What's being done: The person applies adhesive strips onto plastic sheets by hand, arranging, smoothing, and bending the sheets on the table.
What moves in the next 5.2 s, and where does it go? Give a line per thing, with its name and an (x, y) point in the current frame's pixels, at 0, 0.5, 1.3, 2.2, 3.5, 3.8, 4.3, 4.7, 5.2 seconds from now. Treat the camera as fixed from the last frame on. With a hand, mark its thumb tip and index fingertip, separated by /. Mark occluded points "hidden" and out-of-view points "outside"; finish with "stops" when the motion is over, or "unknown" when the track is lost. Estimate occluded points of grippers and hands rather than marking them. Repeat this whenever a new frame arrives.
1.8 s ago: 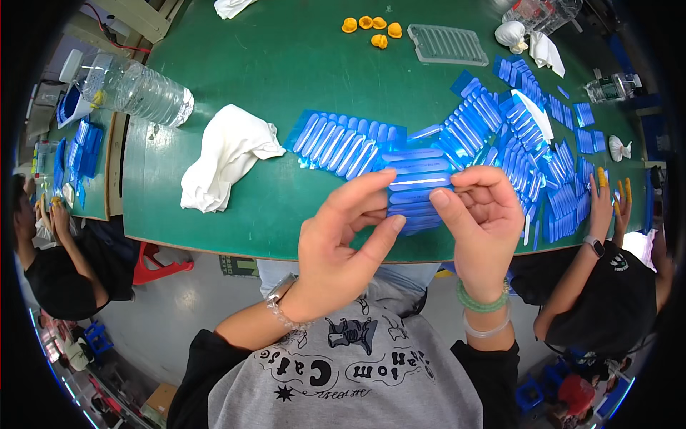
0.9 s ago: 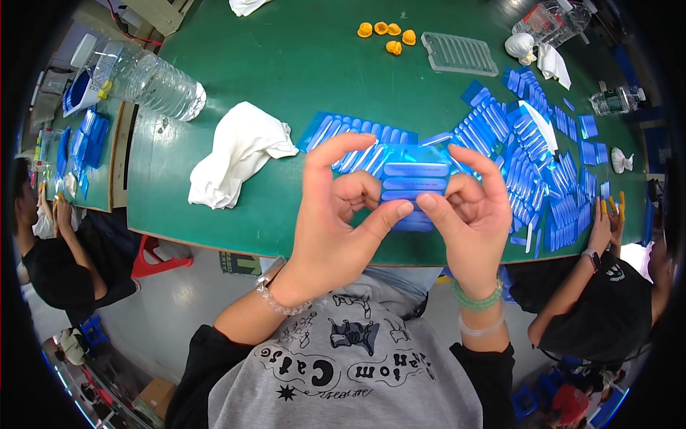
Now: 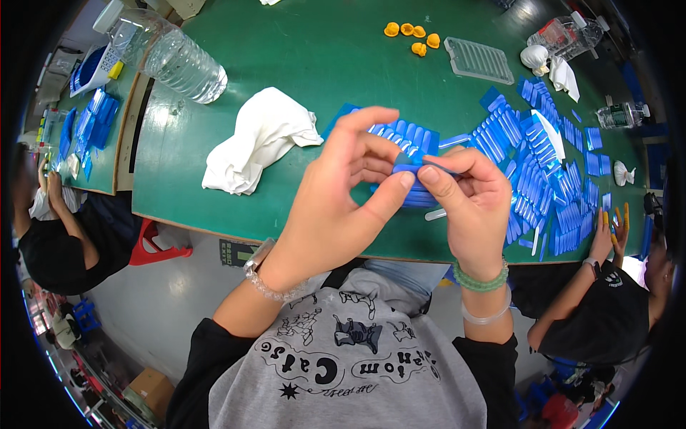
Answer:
blue plastic sheet with adhesive strips: (419, 180) (414, 192) (425, 176) (404, 215) (390, 144) stops
blue adhesive strip with white back: (436, 214) (436, 214) hidden hidden (446, 227) (501, 236) (519, 228) hidden hidden
left hand: (407, 176)/(382, 111) (412, 183)/(403, 172) (404, 198)/(396, 185) (384, 245)/(376, 238) (422, 200)/(450, 171) (461, 167)/(473, 132) (481, 174)/(486, 134) (487, 178)/(509, 130) (481, 162)/(502, 113)
right hand: (426, 176)/(429, 163) (431, 175)/(436, 164) (419, 192)/(420, 171) (401, 238)/(421, 186) (430, 265)/(443, 234) (479, 258)/(496, 239) (490, 248)/(513, 225) (502, 232)/(523, 209) (506, 233)/(523, 212)

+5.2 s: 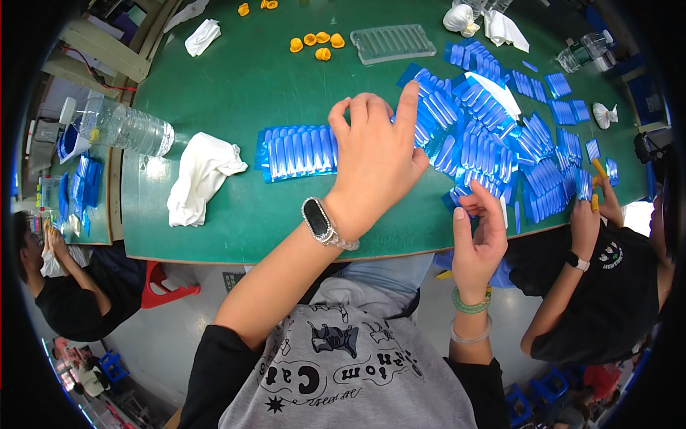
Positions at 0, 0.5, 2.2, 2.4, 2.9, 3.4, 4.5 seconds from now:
blue plastic sheet with adhesive strips: (426, 127) (383, 189) (348, 240) (348, 239) (345, 238) (349, 238) (353, 222)
blue adhesive strip with white back: hidden hidden (405, 207) (404, 206) (401, 203) (393, 194) (384, 200)
left hand: (411, 144)/(412, 86) (371, 225)/(361, 160) (329, 271)/(329, 259) (328, 271)/(328, 257) (343, 272)/(327, 220) (339, 271)/(304, 213) (338, 250)/(310, 193)
right hand: (459, 212)/(471, 184) (395, 254)/(455, 205) (375, 269)/(417, 202) (375, 267)/(414, 200) (363, 261)/(407, 199) (353, 257)/(401, 192) (358, 251)/(393, 190)

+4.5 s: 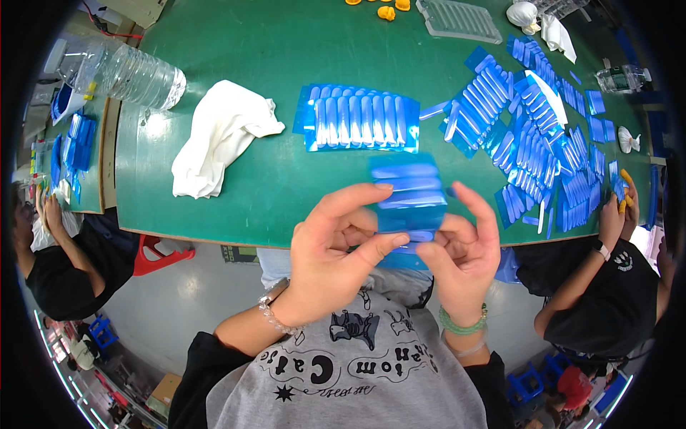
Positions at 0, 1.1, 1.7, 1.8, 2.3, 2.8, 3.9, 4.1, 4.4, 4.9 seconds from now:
blue plastic sheet with adhesive strips: (409, 209) (381, 165) (426, 165) (427, 165) (433, 170) (427, 184) (357, 174) (363, 187) (386, 170) (407, 169)
blue adhesive strip with white back: (451, 191) (499, 186) (456, 191) (454, 190) (447, 192) (436, 206) hidden hidden hidden hidden
blue adhesive strip: hidden hidden hidden hidden hidden hidden (452, 116) (462, 113) (446, 192) (413, 181)
left hand: (393, 241)/(372, 172) (378, 193)/(361, 121) (414, 228)/(398, 124) (417, 229)/(402, 125) (420, 226)/(410, 130) (410, 224)/(412, 143) (359, 200)/(326, 144) (352, 195)/(330, 152) (384, 217)/(378, 150) (398, 215)/(396, 153)
right hand: (417, 244)/(460, 181) (514, 196)/(511, 171) (490, 191)/(481, 178) (477, 192)/(474, 179) (459, 196)/(473, 182) (457, 201)/(491, 121) (458, 133)/(465, 98) (470, 132)/(467, 107) (456, 199)/(449, 130) (425, 204)/(455, 117)

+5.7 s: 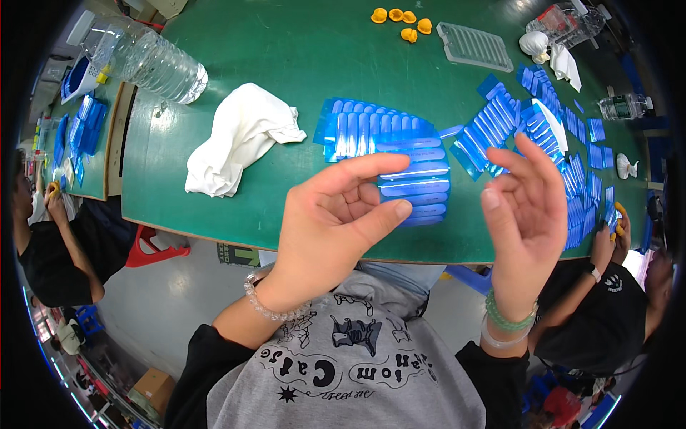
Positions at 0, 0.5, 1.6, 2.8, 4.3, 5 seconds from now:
blue plastic sheet with adhesive strips: (414, 180) (417, 182) (388, 226) (375, 131) stops
blue plastic sheet with adhesive strips: (483, 136) (483, 136) (483, 136) (483, 136) (494, 152) (480, 185)
blue adhesive strip: (449, 132) (449, 132) (449, 132) (449, 132) (442, 209) (516, 236)
left hand: (403, 212)/(399, 160) (405, 212)/(392, 155) (375, 217)/(377, 200) (342, 142)/(372, 101) (483, 155)/(508, 102) (459, 228)/(478, 161)
right hand: (472, 200)/(505, 136) (419, 202)/(448, 134) (394, 223)/(398, 211) (508, 164)/(495, 137) (442, 234)/(454, 210) (507, 243)/(530, 223)

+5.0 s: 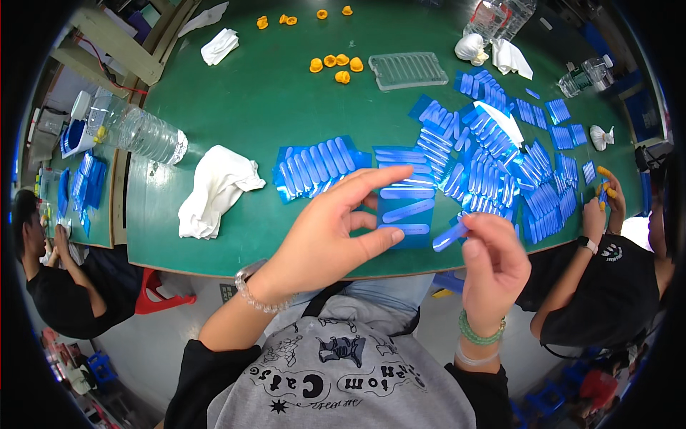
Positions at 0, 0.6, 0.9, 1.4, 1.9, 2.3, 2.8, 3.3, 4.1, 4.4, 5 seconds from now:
blue plastic sheet with adhesive strips: (405, 197) (403, 207) (404, 210) (410, 207) (410, 205) (401, 209) (392, 209) (394, 201) (395, 205) (397, 208) (394, 201)
blue adhesive strip: (450, 236) (406, 223) (405, 223) (414, 225) (410, 216) hidden hidden hidden hidden hidden hidden
left hand: (397, 239)/(405, 177) (389, 257)/(398, 200) (394, 246)/(396, 202) (395, 244)/(395, 206) (390, 238)/(378, 183) (391, 230)/(375, 178) (385, 220)/(367, 174) (384, 245)/(384, 203) (379, 235)/(381, 203) (382, 234)/(382, 201) (391, 230)/(370, 170)
right hand: (453, 245)/(469, 221) (430, 225)/(430, 216) (429, 222)/(431, 218) (437, 223)/(433, 220) (431, 225)/(437, 215) (419, 227)/(427, 217) (408, 220)/(413, 217) (415, 217)/(410, 223) (411, 221)/(419, 211) (421, 228)/(423, 215) (404, 222)/(416, 219)

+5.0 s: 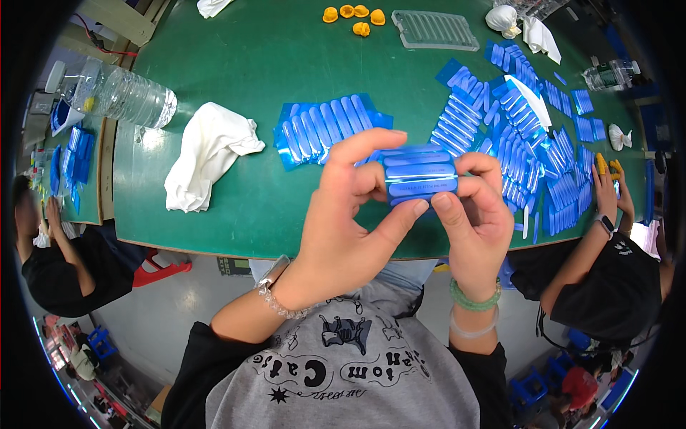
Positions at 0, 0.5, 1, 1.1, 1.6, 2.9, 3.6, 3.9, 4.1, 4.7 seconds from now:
blue plastic sheet with adhesive strips: (420, 176) (421, 167) (438, 169) (439, 172) (441, 178) (426, 206) (419, 191) (403, 203) (387, 217) (355, 230)
left hand: (414, 210)/(395, 137) (415, 215)/(416, 161) (433, 231)/(436, 169) (435, 232)/(437, 169) (433, 225)/(437, 171) (422, 232)/(386, 148) (413, 213)/(358, 121) (388, 229)/(355, 143) (380, 238)/(346, 154) (345, 229)/(342, 209)
right hand: (430, 201)/(442, 198) (496, 201)/(532, 163) (471, 199)/(505, 166) (468, 200)/(503, 168) (465, 205)/(498, 180) (437, 216)/(450, 217) (426, 214)/(431, 211) (407, 228)/(412, 217) (400, 219)/(419, 226) (367, 225)/(369, 209)

